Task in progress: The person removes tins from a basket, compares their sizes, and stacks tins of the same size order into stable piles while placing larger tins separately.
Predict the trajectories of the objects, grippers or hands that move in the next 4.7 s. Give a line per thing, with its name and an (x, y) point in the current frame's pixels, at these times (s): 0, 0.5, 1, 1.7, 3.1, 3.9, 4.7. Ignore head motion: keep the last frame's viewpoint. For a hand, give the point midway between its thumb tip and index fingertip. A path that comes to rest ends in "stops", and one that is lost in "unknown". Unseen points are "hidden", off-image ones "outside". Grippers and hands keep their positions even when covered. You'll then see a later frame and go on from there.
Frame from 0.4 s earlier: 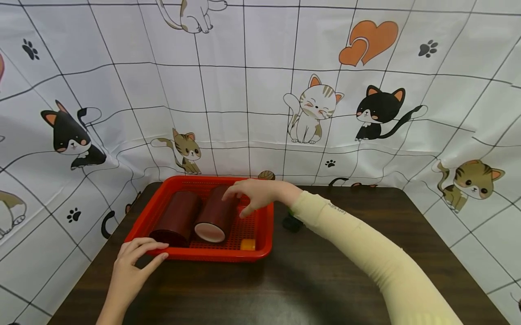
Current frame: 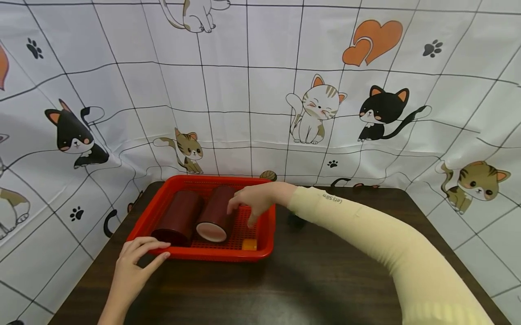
small orange tin: (249, 245) (249, 245) (249, 245) (249, 245) (250, 244) (248, 237) (245, 223)
right hand: (236, 220) (234, 233) (239, 242) (244, 245) (246, 248) (245, 238) (240, 223)

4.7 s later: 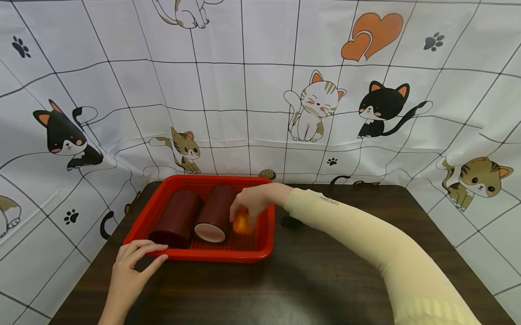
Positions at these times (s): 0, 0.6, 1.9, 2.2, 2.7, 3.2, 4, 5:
small orange tin: (243, 224) (249, 213) (273, 181) (280, 181) (290, 181) (297, 184) (302, 192) (302, 196)
right hand: (238, 224) (243, 214) (269, 181) (275, 180) (283, 180) (289, 182) (296, 189) (297, 194)

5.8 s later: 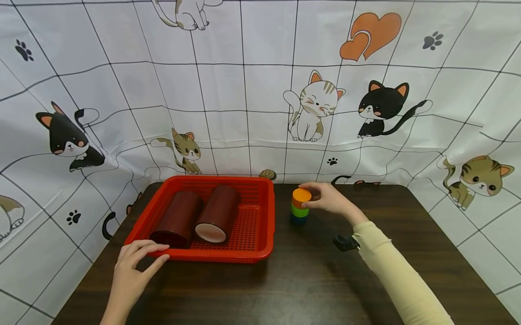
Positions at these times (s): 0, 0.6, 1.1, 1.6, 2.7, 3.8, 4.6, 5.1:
right hand: (296, 196) (297, 195) (297, 195) (292, 184) (238, 180) (211, 204) (210, 213) (210, 222)

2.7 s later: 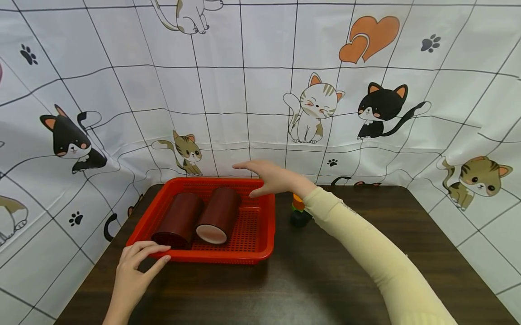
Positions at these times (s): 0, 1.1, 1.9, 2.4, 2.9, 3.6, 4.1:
right hand: (239, 181) (212, 205) (211, 215) (211, 224) (212, 228) (210, 229) (208, 222)

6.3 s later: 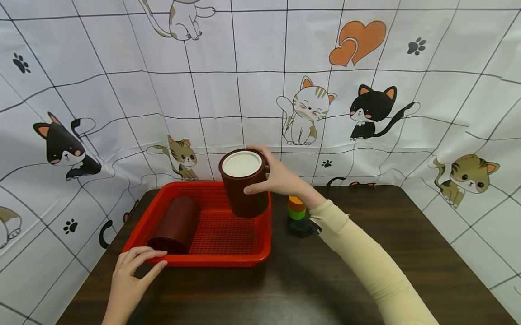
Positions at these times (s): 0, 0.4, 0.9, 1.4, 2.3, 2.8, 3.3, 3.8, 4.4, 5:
large maroon tin with white lid: (245, 183) (270, 176) (301, 174) (325, 171) (345, 178) (339, 190) (336, 201) (336, 205) stops
right hand: (244, 167) (269, 159) (302, 156) (327, 154) (349, 165) (345, 178) (339, 189) (338, 193) stops

